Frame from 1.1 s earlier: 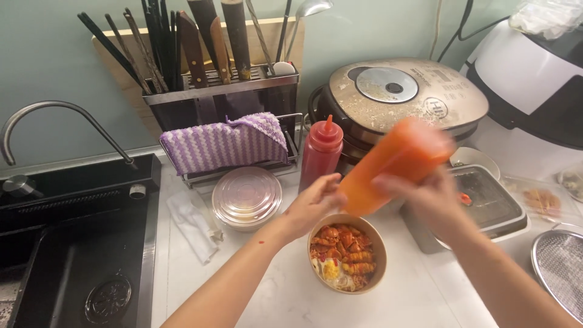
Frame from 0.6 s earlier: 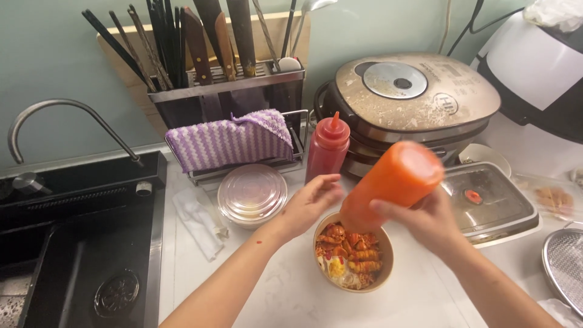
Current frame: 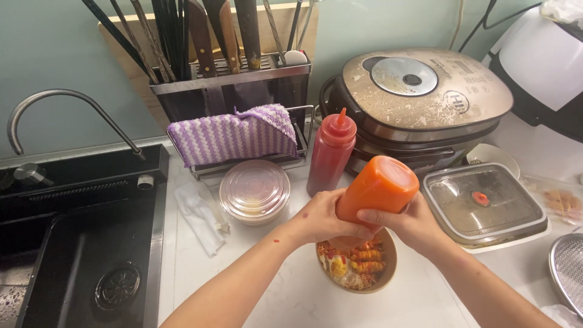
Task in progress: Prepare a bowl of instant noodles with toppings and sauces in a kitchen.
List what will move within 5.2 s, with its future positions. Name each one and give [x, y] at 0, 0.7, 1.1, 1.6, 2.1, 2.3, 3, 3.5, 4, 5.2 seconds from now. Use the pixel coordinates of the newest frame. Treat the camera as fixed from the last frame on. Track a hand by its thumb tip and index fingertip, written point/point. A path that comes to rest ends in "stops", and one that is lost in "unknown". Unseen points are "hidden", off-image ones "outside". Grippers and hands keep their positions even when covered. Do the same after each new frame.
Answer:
orange sauce squeeze bottle: [373, 196] [395, 185] [419, 185] [438, 190] [433, 206] [422, 197] [485, 225] [570, 291] [556, 266] [556, 266]
left hand: [368, 238]/[369, 207] [387, 227]/[388, 196] [413, 228]/[411, 205] [435, 231]/[431, 210] [431, 244]/[429, 222] [417, 239]/[413, 214] [424, 203]/[440, 194] outside [565, 235]/[540, 202] [320, 228]/[314, 225]
right hand: [365, 216]/[367, 189] [384, 212]/[387, 182] [410, 213]/[410, 186] [427, 215]/[429, 187] [424, 227]/[424, 196] [412, 224]/[414, 194] [523, 213]/[491, 206] outside/[539, 298] unknown

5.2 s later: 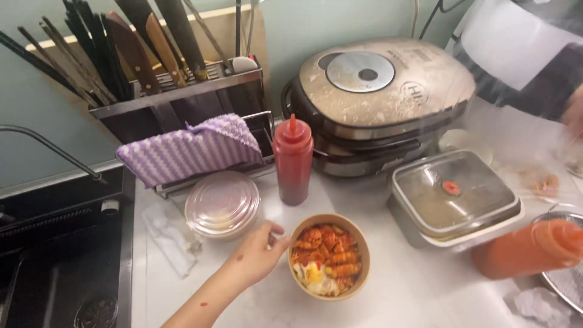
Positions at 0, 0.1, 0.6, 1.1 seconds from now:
brown paper bowl of noodles with toppings: [329, 257] [329, 257] [333, 253] [354, 196]
clear plastic lid: [519, 128] [449, 189] [406, 316] [494, 295]
left hand: [293, 234]/[288, 231] [287, 246]/[281, 249] [298, 252]/[290, 256] [282, 205]/[285, 187]
right hand: [543, 131]/[534, 133] [512, 173]/[502, 174] [382, 250]/[361, 250] [442, 187]/[411, 216]

